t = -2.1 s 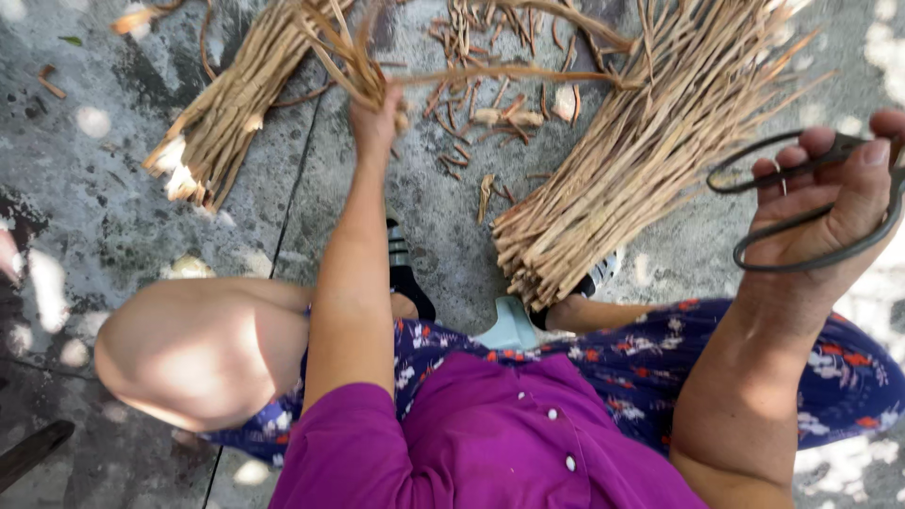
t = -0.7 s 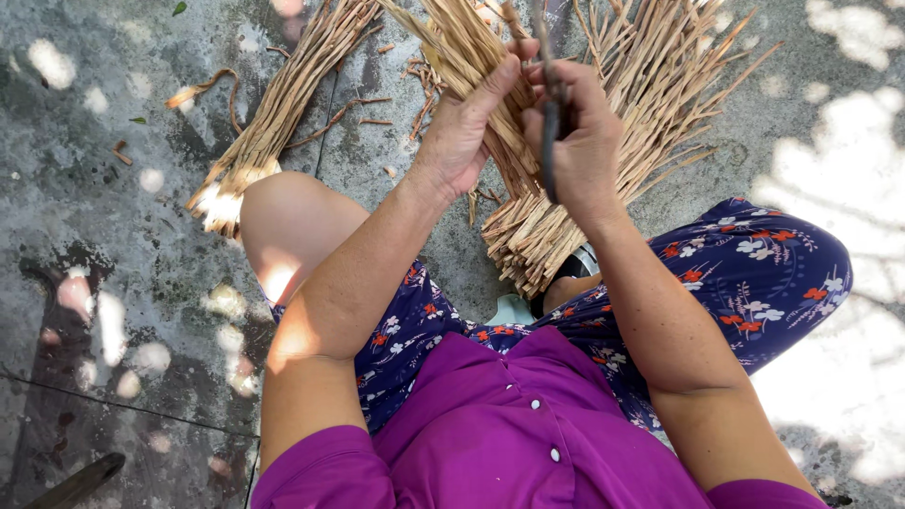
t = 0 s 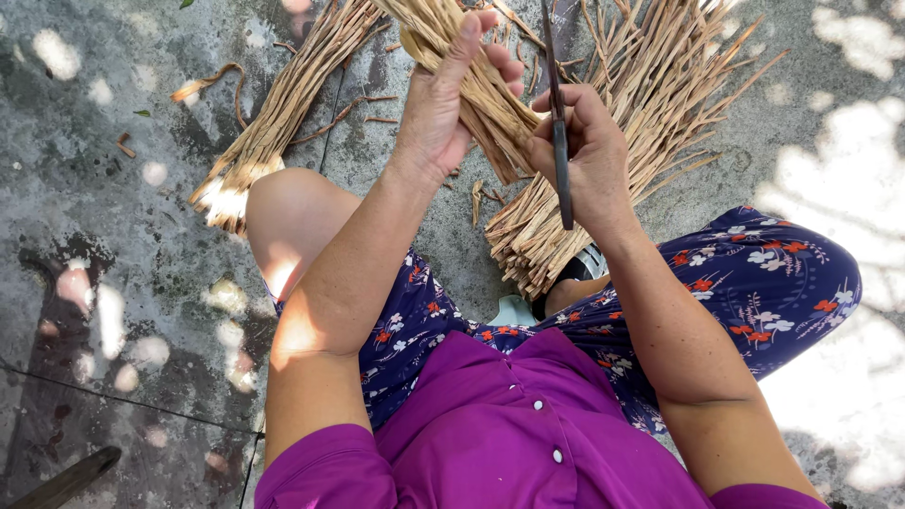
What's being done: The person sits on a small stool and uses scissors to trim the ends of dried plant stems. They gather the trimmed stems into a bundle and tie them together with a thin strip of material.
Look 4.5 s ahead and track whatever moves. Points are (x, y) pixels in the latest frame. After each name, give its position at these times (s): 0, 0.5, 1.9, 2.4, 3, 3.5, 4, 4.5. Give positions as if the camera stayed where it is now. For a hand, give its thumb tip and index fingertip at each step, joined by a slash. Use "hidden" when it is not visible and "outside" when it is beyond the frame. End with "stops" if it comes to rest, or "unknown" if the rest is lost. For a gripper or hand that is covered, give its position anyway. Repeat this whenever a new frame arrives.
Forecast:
large black metal scissors: (557, 110) (540, 132) (541, 116) (539, 125) (487, 225) (536, 174) (560, 132) (554, 135)
bunch of dried plant stems: (460, 73) (462, 69) (460, 87) (480, 94) (391, 90) (364, 93) (412, 112) (414, 112)
left hand: (465, 36)/(494, 29) (481, 56)/(509, 76) (462, 57)/(487, 46) (491, 81)/(515, 86) outside (366, 23)/(386, 18) (441, 91)/(454, 90) (444, 90)/(452, 93)
right hand: (523, 145)/(535, 106) (493, 165)/(530, 121) (496, 167)/(517, 135) (483, 167)/(511, 120) (459, 242)/(470, 216) (498, 179)/(515, 155) (520, 153)/(541, 113) (520, 160)/(536, 125)

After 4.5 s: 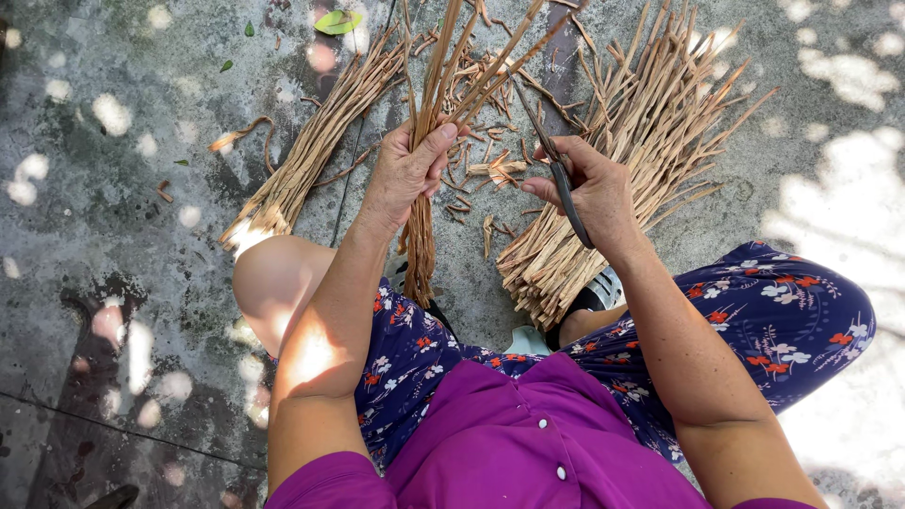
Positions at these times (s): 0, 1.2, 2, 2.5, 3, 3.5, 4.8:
large black metal scissors: (556, 165) (582, 140) (582, 153) (582, 149) (618, 132) (651, 115) (603, 161)
bunch of dried plant stems: (424, 148) (435, 154) (435, 159) (435, 156) (444, 172) (426, 157) (422, 155)
left hand: (451, 128)/(459, 131) (461, 153)/(478, 160) (460, 163)/(464, 170) (449, 149)/(452, 181) (460, 175)/(459, 197) (439, 156)/(448, 178) (452, 164)/(436, 127)
right hand: (524, 190)/(539, 157) (551, 169)/(561, 140) (546, 178)/(564, 150) (549, 182)/(564, 154) (578, 153)/(598, 120) (602, 135)/(623, 116) (561, 173)/(573, 146)

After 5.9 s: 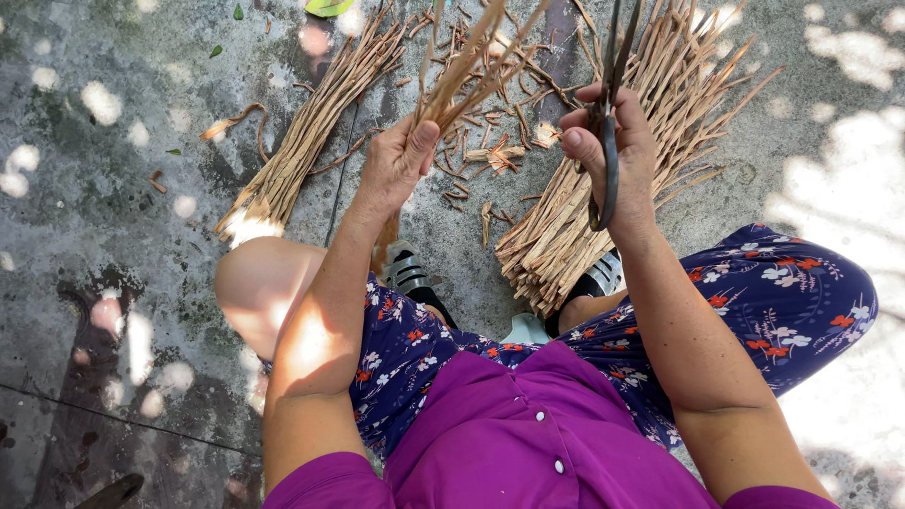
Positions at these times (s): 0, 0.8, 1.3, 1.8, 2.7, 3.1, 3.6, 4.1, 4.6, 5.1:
large black metal scissors: (607, 113) (502, 189) (654, 138) (869, 160) (712, 138) (683, 138) (661, 123) (674, 122) (685, 115) (695, 117)
bunch of dried plant stems: (421, 134) (465, 130) (607, 153) (611, 179) hidden hidden hidden hidden hidden hidden
bunch of dried plant stems: (303, 134) (303, 134) (303, 134) (303, 134) (303, 134) (303, 134) (313, 179) (320, 159) (306, 158) (352, 129)
left hand: (433, 126)/(444, 136) (429, 64)/(480, 79) (598, 207)/(573, 98) (606, 219)/(601, 179) (456, 154)/(434, 145) (324, 203)/(301, 178) (330, 206)/(310, 195) (326, 177)/(316, 174) (309, 143)/(309, 140) (391, 132)/(392, 141)
right hand: (567, 130)/(583, 96) (462, 210)/(474, 156) (601, 113)/(622, 89) outside (750, 114)/(729, 109) (716, 106)/(700, 106) (680, 96)/(666, 103) (693, 94)/(682, 99) (703, 91)/(701, 81) (700, 98)/(702, 89)

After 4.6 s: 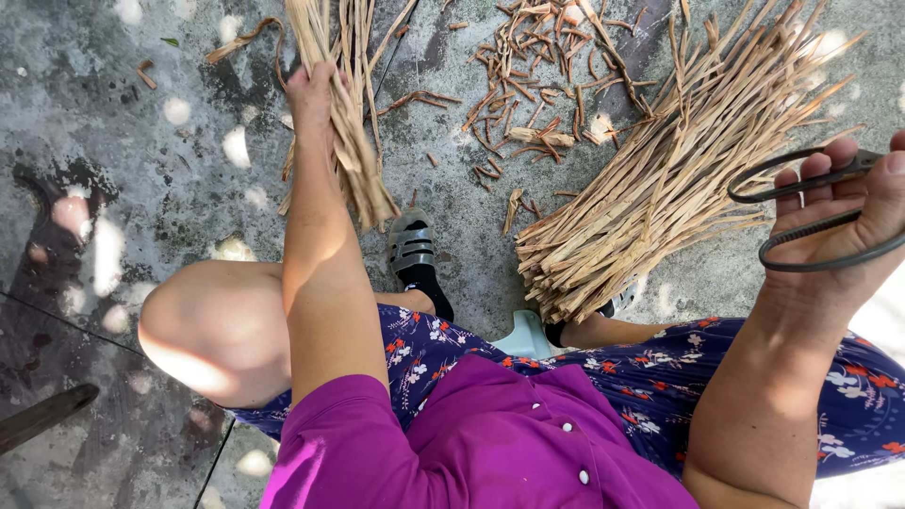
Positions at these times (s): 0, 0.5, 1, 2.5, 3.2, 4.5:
large black metal scissors: (837, 198) (856, 212) (771, 165) (708, 186) (718, 177) (726, 182)
bunch of dried plant stems: (328, 92) (398, 87) (549, 111) (601, 163) (636, 187) (641, 196)
left hand: (330, 65)/(331, 59) (439, 80)/(436, 89) (529, 22)/(548, 48) (554, 76)/(576, 105) (592, 126)/(612, 134) (582, 123)/(597, 129)
right hand: (882, 183)/(877, 161) (880, 196)/(881, 179) (688, 176)/(752, 131) (649, 201)/(718, 145) (662, 194)/(730, 147) (668, 199)/(750, 161)

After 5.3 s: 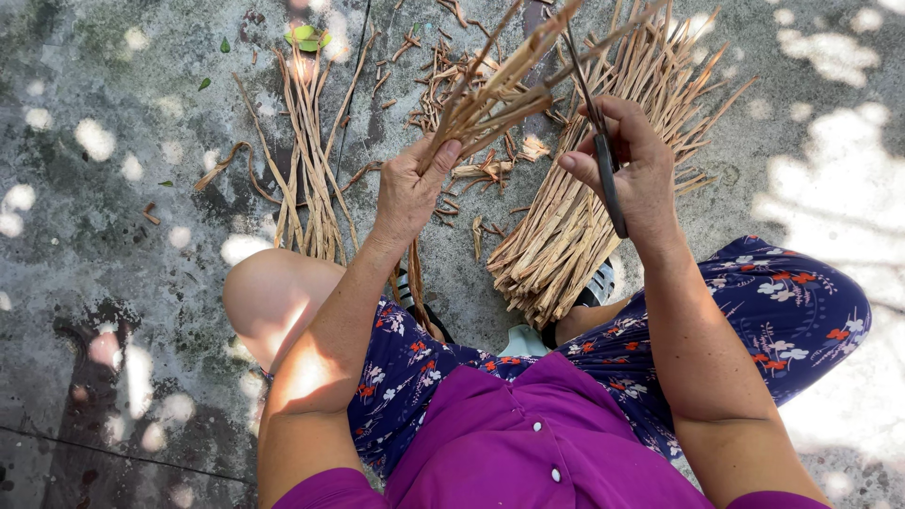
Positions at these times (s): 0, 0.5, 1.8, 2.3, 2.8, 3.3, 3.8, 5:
large black metal scissors: (600, 134) (593, 133) (655, 116) (627, 115) (623, 115) (569, 132) (592, 117) (535, 163)
bunch of dried plant stems: (445, 144) (445, 151) (423, 150) (397, 156) (400, 163) (396, 162) (387, 146) (429, 143)
left hand: (454, 149)/(459, 144) (458, 154)/(460, 150) (423, 161)/(427, 154) (398, 165)/(413, 167) (393, 168)/(415, 176) (383, 158)/(425, 165) (390, 136)/(420, 137) (435, 92)/(454, 94)
right hand: (559, 162)/(588, 111) (557, 163)/(580, 118) (611, 128)/(637, 90) (591, 142)/(605, 93) (588, 138)/(599, 98) (545, 156)/(548, 120) (555, 131)/(566, 107) (490, 203)/(511, 142)

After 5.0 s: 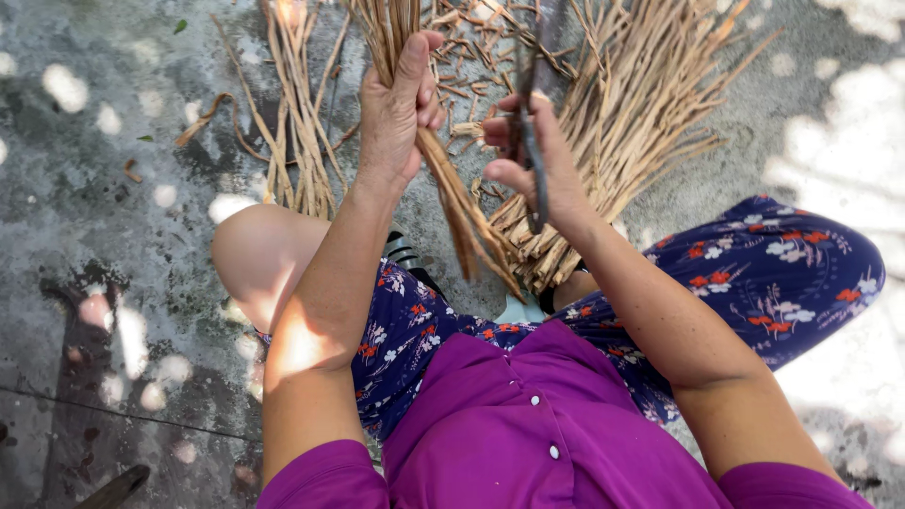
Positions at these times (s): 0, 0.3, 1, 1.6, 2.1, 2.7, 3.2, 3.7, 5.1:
large black metal scissors: (527, 127) (553, 133) (819, 154) (729, 120) (696, 131) (669, 122) (679, 111) (684, 92) (559, 169)
bunch of dried plant stems: (413, 106) (538, 114) (607, 154) (583, 178) hidden hidden hidden hidden hidden
thin bunch of dried plant stems: (301, 120) (301, 120) (301, 120) (301, 120) (301, 120) (324, 150) (305, 97) (358, 80) (343, 92)
left hand: (416, 47)/(439, 51) (528, 61)/(521, 25) (602, 194)/(596, 141) (599, 235)/(572, 197) (372, 168)/(343, 158) (365, 210)/(334, 199) (345, 127)/(343, 132) (386, 70)/(401, 67) (409, 58)/(426, 54)
right hand: (480, 172)/(502, 104) (500, 143)/(528, 101) (885, 121)/(879, 97) (758, 86)/(732, 89) (722, 108)/(701, 110) (698, 84)/(680, 90) (706, 84)/(685, 93) (666, 86)/(678, 67) (517, 161)/(536, 136)

